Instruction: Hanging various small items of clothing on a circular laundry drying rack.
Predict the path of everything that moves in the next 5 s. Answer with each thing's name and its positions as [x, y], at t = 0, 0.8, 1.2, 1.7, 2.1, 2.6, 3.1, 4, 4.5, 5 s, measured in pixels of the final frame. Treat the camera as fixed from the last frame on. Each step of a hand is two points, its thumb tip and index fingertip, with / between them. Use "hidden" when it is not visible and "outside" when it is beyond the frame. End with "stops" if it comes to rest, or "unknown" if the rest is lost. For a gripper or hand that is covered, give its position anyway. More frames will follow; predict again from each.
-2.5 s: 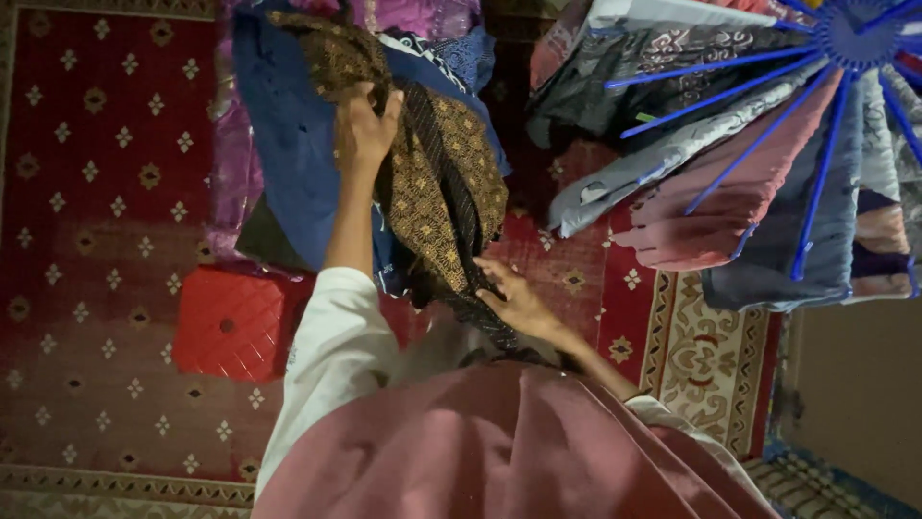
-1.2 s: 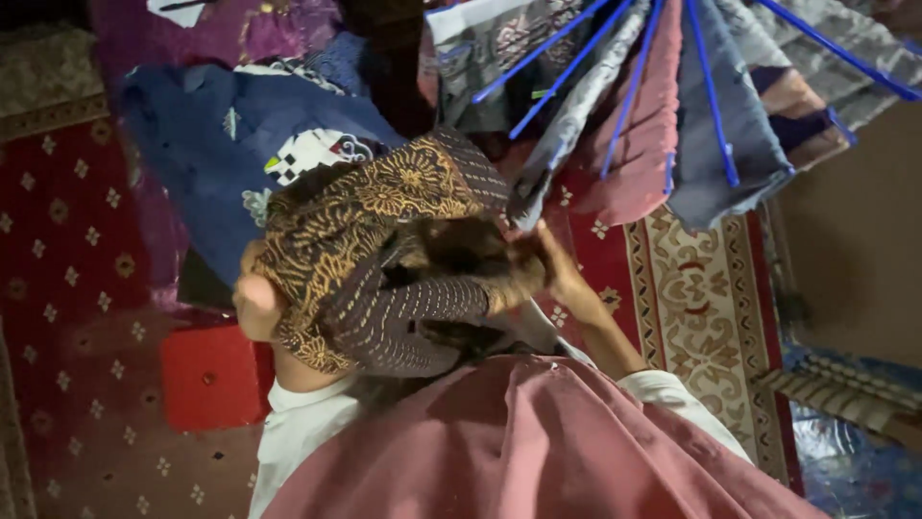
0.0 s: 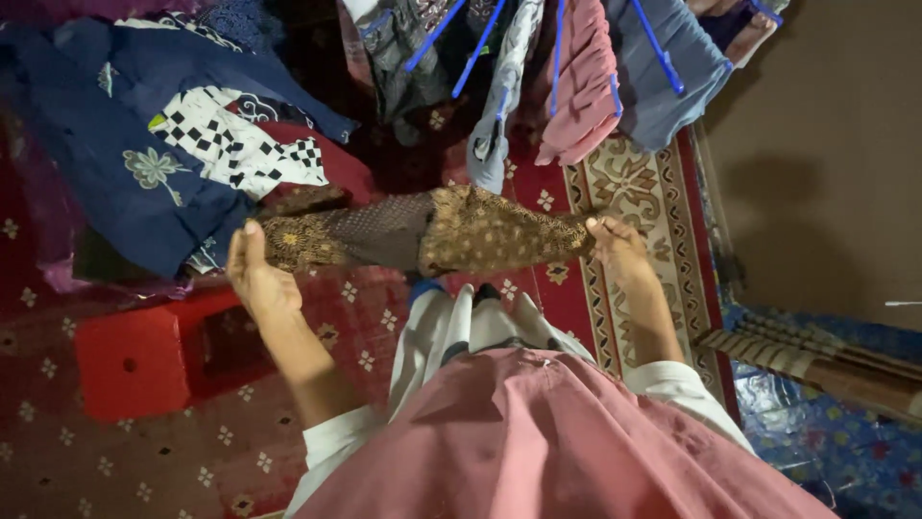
brown and gold batik garment: [421, 234] [325, 266] [323, 215] [347, 188] [403, 161] [454, 122] [480, 122] [474, 102] [454, 102] [439, 100]
left hand: [251, 221]/[257, 236] [144, 362]/[150, 358] [153, 297]/[167, 298] [171, 255]/[176, 257] [264, 244]/[257, 261] [336, 244]/[328, 252] [370, 242]/[369, 238] [359, 204]/[358, 213] [348, 204]/[346, 204] [347, 200]/[344, 204]
right hand: [591, 223]/[590, 221] [439, 158]/[440, 160] [453, 106]/[459, 103] [493, 74]/[507, 78] [519, 30]/[535, 34] outside outside outside [502, 29]/[500, 28] [497, 26]/[500, 28]

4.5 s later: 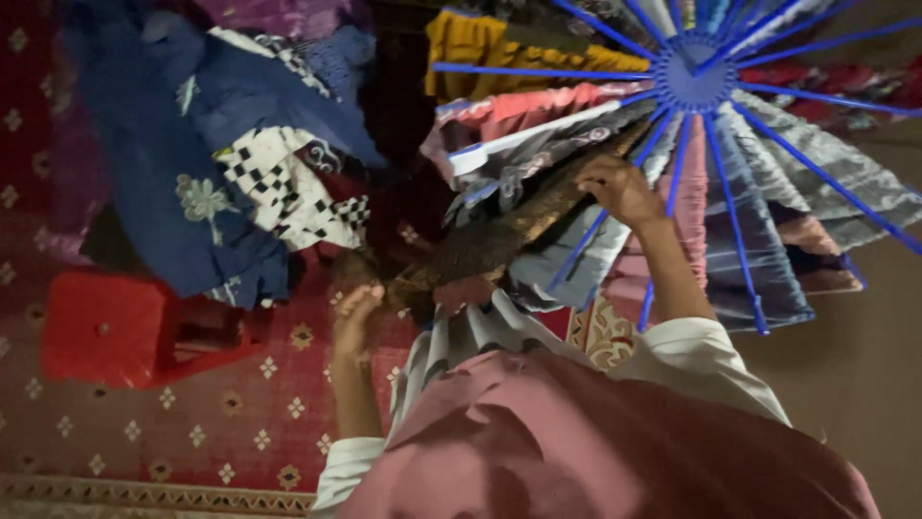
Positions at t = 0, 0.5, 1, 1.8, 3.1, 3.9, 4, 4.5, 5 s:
brown and gold batik garment: [511, 234] [499, 232] [501, 220] [542, 182] [532, 185] [539, 172] [542, 171] [553, 167] [563, 166]
left hand: [377, 291]/[375, 289] [378, 295]/[374, 299] [380, 292]/[382, 294] [457, 241]/[473, 250] [489, 240]/[496, 241] [509, 237]/[502, 222] [511, 238]/[504, 222] [511, 221]/[514, 215] [518, 218]/[517, 208]
right hand: [581, 185]/[579, 181] [578, 181]/[579, 181] [584, 163]/[590, 154] [618, 123]/[628, 121] [548, 184]/[547, 179] [529, 215]/[529, 199] [532, 218]/[533, 203] [532, 227]/[545, 218] [548, 220]/[555, 212]

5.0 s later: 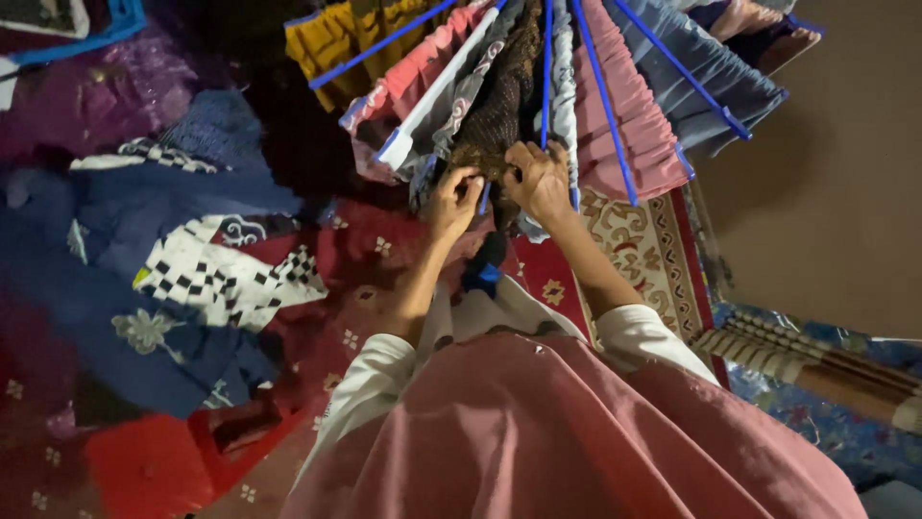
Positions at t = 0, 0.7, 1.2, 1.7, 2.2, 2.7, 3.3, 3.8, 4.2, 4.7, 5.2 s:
brown and gold batik garment: [497, 108] [512, 106] [539, 126] [531, 135] [511, 145] [510, 149] [515, 136] [516, 131] [509, 137] [503, 159] [498, 149]
left hand: [481, 181]/[475, 171] [501, 173]/[496, 168] [521, 219]/[515, 215] [503, 187]/[494, 164] [521, 251]/[521, 245] [509, 256]/[502, 240] [506, 254]/[494, 232] [497, 253]/[486, 248] [496, 252]/[481, 246] [484, 258]/[488, 246] [486, 254]/[476, 236]
right hand: [510, 168]/[511, 158] [530, 177]/[530, 162] [544, 224]/[557, 200] [528, 234]/[546, 223] [527, 210]/[530, 190] [490, 209]/[503, 210] [491, 182]/[501, 170] [493, 160]/[508, 135] [488, 149]/[502, 130] [492, 138]/[517, 128] [517, 118]/[513, 106]

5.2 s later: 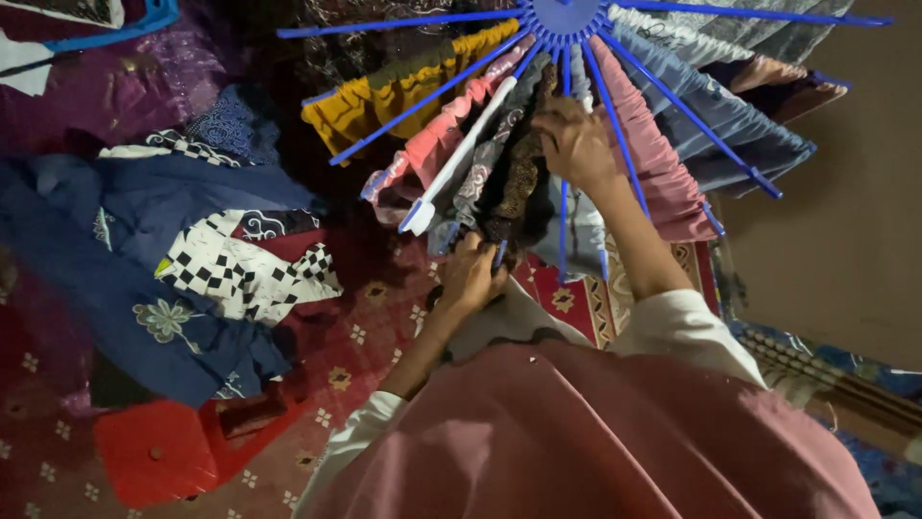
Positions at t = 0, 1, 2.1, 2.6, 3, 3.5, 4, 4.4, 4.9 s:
brown and gold batik garment: [521, 166] [514, 163] [524, 137] [513, 124] [516, 126] [514, 141] [518, 143] [523, 149] [529, 151]
left hand: [507, 268]/[497, 250] [489, 261]/[479, 232] [495, 238]/[490, 200] [482, 228]/[473, 219] [481, 234]/[474, 197] [495, 195]/[478, 170] [513, 161]/[525, 120] [534, 123]/[510, 109] [532, 183]/[530, 173]
right hand: [541, 136]/[537, 123] [537, 144]/[522, 121] [510, 201]/[502, 198] [512, 165]/[506, 163] [514, 167]/[499, 154] [486, 247]/[513, 210] [472, 276]/[488, 235] [479, 271]/[499, 228] [495, 266]/[507, 231]

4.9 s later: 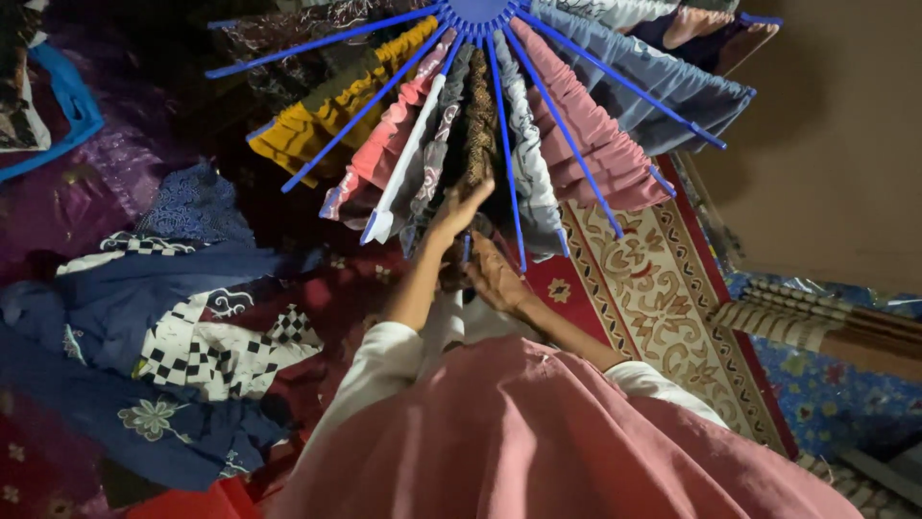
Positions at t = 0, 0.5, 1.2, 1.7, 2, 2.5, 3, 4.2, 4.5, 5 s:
brown and gold batik garment: [478, 151] [482, 133] [474, 145] [474, 144] [475, 143] [474, 144] [486, 153] [498, 89] [497, 80] [498, 98]
left hand: [487, 183]/[485, 173] [484, 236]/[472, 225] [473, 252]/[465, 237] [482, 249]/[467, 237] [480, 250]/[468, 230] [484, 264]/[473, 233] [468, 274]/[461, 253] [497, 199]/[481, 172] [494, 201]/[477, 172] [495, 223]/[487, 194]
right hand: [470, 271]/[474, 233] [464, 164]/[481, 122] [447, 171]/[460, 114] [451, 157]/[474, 115] [450, 164]/[464, 122] [463, 237]/[467, 198] [479, 289]/[473, 275] [536, 191]/[525, 179] [532, 121]/[518, 110] [498, 85]/[493, 79]

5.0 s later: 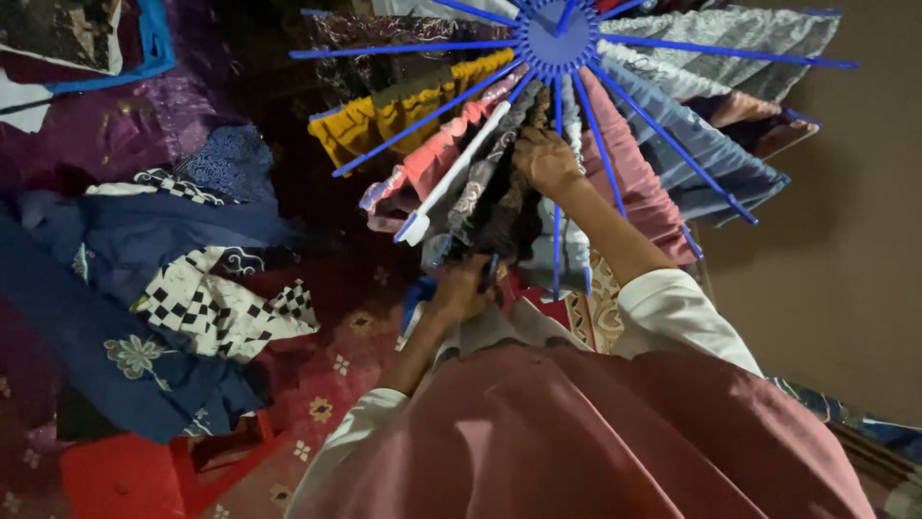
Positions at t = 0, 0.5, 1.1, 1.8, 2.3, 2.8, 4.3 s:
left hand: [488, 290]/[487, 261] [490, 294]/[493, 277] [485, 298]/[487, 271] [486, 290]/[486, 272] [487, 289]/[485, 271] [487, 295]/[489, 270] [444, 248]/[445, 223]
right hand: [519, 163]/[516, 156] [533, 185]/[523, 173] [528, 196]/[525, 161] [546, 163]/[544, 111] [543, 159]/[529, 143] [535, 159]/[538, 156] [503, 289]/[488, 280]

